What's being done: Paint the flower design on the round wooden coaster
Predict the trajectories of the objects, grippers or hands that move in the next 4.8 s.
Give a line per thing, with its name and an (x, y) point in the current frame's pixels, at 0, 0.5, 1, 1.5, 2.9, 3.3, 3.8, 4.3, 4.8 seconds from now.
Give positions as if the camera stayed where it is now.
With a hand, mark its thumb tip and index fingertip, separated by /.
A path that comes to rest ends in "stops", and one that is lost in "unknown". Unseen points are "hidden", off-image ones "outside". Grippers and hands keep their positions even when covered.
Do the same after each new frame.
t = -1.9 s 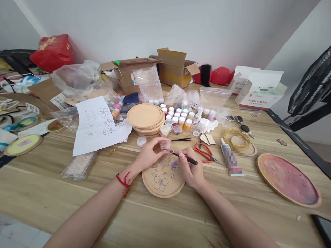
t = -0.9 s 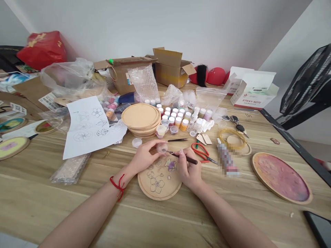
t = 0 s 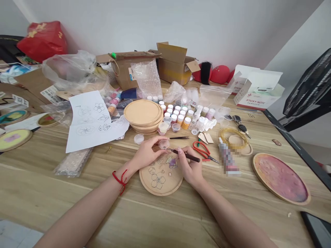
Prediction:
right hand: (179, 151)/(176, 156) (178, 152)/(174, 153) (179, 149)/(175, 152) (180, 149)/(175, 150) (181, 150)/(176, 152) (180, 150)/(176, 154) (181, 149)/(177, 152) (179, 150)/(175, 150) (181, 149)/(178, 150)

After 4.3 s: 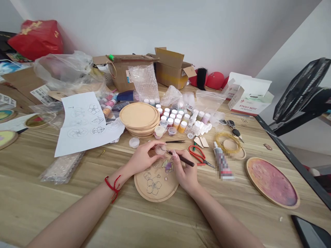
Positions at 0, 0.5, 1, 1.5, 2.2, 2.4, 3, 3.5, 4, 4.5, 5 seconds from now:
left hand: (163, 156)/(165, 146) (164, 156)/(165, 146) (164, 156)/(165, 146) (163, 156)/(165, 146) (163, 156)/(164, 146) (162, 156)/(165, 147) (162, 154)/(162, 142) (162, 153)/(158, 147) (163, 154)/(160, 141) (163, 153)/(158, 139) (162, 153)/(159, 138)
right hand: (175, 156)/(170, 155) (177, 154)/(174, 155) (177, 155)/(174, 158) (176, 156)/(172, 158) (175, 155)/(172, 155) (175, 155)/(172, 157) (174, 159)/(170, 159) (177, 156)/(174, 155) (173, 161)/(170, 160) (170, 162)/(166, 158) (170, 161)/(166, 158)

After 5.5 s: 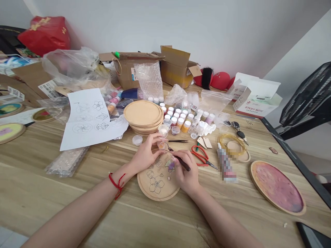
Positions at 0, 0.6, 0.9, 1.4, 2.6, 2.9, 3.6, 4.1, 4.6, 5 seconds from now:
right hand: (174, 159)/(171, 156) (175, 154)/(174, 157) (178, 154)/(174, 154) (175, 154)/(174, 159) (183, 151)/(180, 158) (183, 153)/(180, 159) (177, 154)/(176, 160) (176, 158)/(174, 166) (174, 159)/(173, 168) (173, 161)/(172, 166)

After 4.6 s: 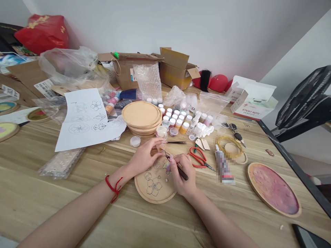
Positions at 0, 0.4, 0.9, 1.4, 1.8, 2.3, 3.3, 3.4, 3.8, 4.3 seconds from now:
dark-handled palette knife: (176, 165) (175, 166) (178, 162) (179, 162) (178, 158) (179, 162) (179, 161) (177, 166) stops
right hand: (172, 160)/(171, 169) (171, 162)/(170, 167) (174, 156)/(173, 161) (175, 158)/(174, 160) (176, 159)/(173, 157) (178, 160)/(173, 162) (175, 162)/(173, 161) (173, 166)/(170, 164) stops

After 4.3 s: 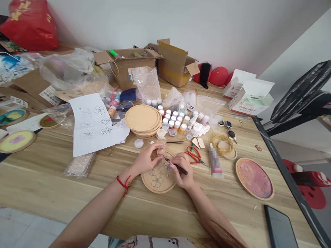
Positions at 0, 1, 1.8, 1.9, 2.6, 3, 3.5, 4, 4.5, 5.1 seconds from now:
right hand: (172, 166)/(169, 164) (174, 163)/(171, 162) (175, 158)/(173, 160) (175, 157)/(174, 161) (177, 160)/(173, 164) (176, 160)/(172, 163) (177, 160)/(172, 162) (177, 159)/(172, 162) (177, 160)/(173, 164) (172, 168)/(168, 167)

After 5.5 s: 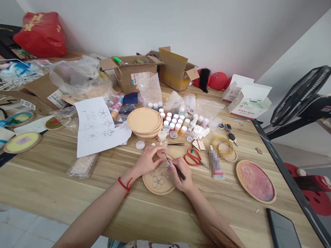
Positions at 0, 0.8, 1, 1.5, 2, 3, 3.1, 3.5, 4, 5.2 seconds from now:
right hand: (172, 167)/(170, 168) (174, 166)/(171, 168) (174, 167)/(171, 170) (173, 168)/(170, 169) (174, 165)/(171, 170) (176, 160)/(171, 166) stops

